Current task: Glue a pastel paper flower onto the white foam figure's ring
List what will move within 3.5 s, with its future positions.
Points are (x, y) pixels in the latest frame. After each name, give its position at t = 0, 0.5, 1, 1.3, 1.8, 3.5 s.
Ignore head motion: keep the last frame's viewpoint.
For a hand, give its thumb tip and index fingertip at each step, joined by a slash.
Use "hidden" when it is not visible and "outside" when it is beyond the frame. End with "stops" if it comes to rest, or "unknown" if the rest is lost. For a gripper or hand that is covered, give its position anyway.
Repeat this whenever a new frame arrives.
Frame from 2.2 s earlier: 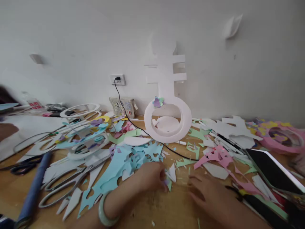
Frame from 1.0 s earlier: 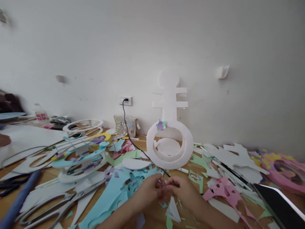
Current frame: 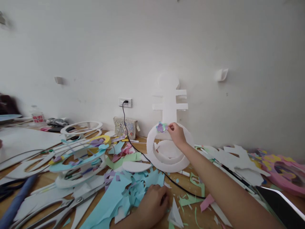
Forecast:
white foam figure with ring: (170, 119) (170, 119) (170, 119) (170, 119) (170, 119) (194, 114)
small purple paper flower piece: (167, 128) (166, 129) (167, 128) (166, 128) (167, 128) (208, 148)
left hand: (164, 198)/(167, 201) (164, 198)/(167, 201) (164, 199)/(167, 202) (159, 152)/(158, 148) (162, 128)/(161, 127) (184, 181)/(185, 167)
right hand: (168, 128)/(168, 129) (166, 129)/(166, 130) (169, 130)/(169, 132) (166, 128)/(167, 129) (166, 128)/(167, 130) (295, 201)/(275, 184)

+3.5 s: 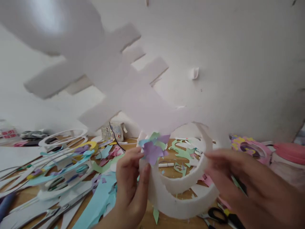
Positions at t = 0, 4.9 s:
white foam figure with ring: (148, 113) (137, 183)
small purple paper flower piece: (164, 139) (145, 201)
left hand: (145, 167)/(142, 155) (134, 223)/(136, 210)

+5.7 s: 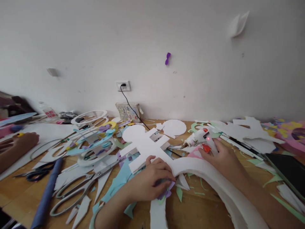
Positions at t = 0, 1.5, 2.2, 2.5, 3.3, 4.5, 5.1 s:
white hot glue gun: (200, 139) (183, 162) (183, 161) (182, 161) (183, 160) (221, 156) (222, 153)
left hand: (169, 183)/(175, 186) (161, 189)/(159, 194) (162, 185)/(156, 189) (162, 188)/(157, 191) (163, 190)/(159, 196) (163, 166)/(164, 171) (165, 168)/(166, 173)
right hand: (201, 147)/(208, 149) (196, 168)/(189, 162) (198, 167)/(189, 165) (197, 166)/(189, 165) (196, 168)/(189, 165) (215, 147)/(218, 154) (171, 169)/(169, 171)

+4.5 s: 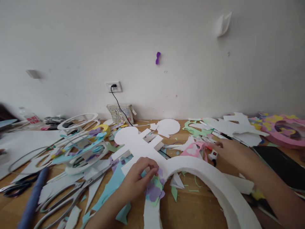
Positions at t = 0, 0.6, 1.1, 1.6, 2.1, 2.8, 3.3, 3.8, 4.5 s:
small purple paper flower piece: (160, 172) (161, 167) (168, 168) (166, 178) (163, 180) (161, 181) (159, 185) (161, 185) (163, 186)
left hand: (156, 167)/(157, 172) (158, 169)/(160, 174) (153, 174)/(160, 177) (153, 185)/(159, 189) (153, 186)/(158, 188) (149, 186)/(155, 189) stops
right hand: (207, 144)/(210, 150) (164, 170)/(162, 171) (171, 169)/(164, 169) (172, 176)/(169, 179) (169, 178)/(167, 181) (165, 176)/(163, 185) (165, 180)/(161, 186) unknown

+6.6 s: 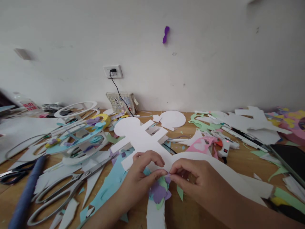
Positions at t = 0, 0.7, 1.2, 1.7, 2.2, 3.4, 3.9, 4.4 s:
small purple paper flower piece: (168, 177) (169, 174) (169, 174) (170, 170) (170, 173) (168, 185) stops
left hand: (168, 169)/(163, 168) (168, 168)/(168, 177) (167, 168)/(169, 175) (168, 167)/(172, 176) (168, 168)/(171, 178) (155, 186)/(161, 195) (157, 185)/(161, 194) (161, 193)/(162, 199)

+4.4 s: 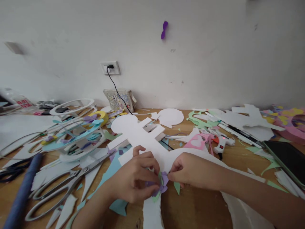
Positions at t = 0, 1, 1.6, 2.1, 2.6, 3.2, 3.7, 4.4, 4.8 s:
left hand: (158, 187)/(159, 193) (159, 185)/(157, 192) (159, 183)/(156, 191) (154, 185)/(155, 191) (157, 186)/(158, 192) (156, 184)/(156, 192) (137, 150)/(145, 162) (153, 180)/(156, 190) (154, 186)/(158, 190)
right hand: (173, 178)/(178, 188) (173, 175)/(177, 183) (170, 174)/(178, 187) (171, 181)/(176, 193) (174, 183)/(180, 191) (176, 178)/(180, 188) (166, 175)/(180, 190) (170, 178)/(175, 189) (173, 181)/(176, 190)

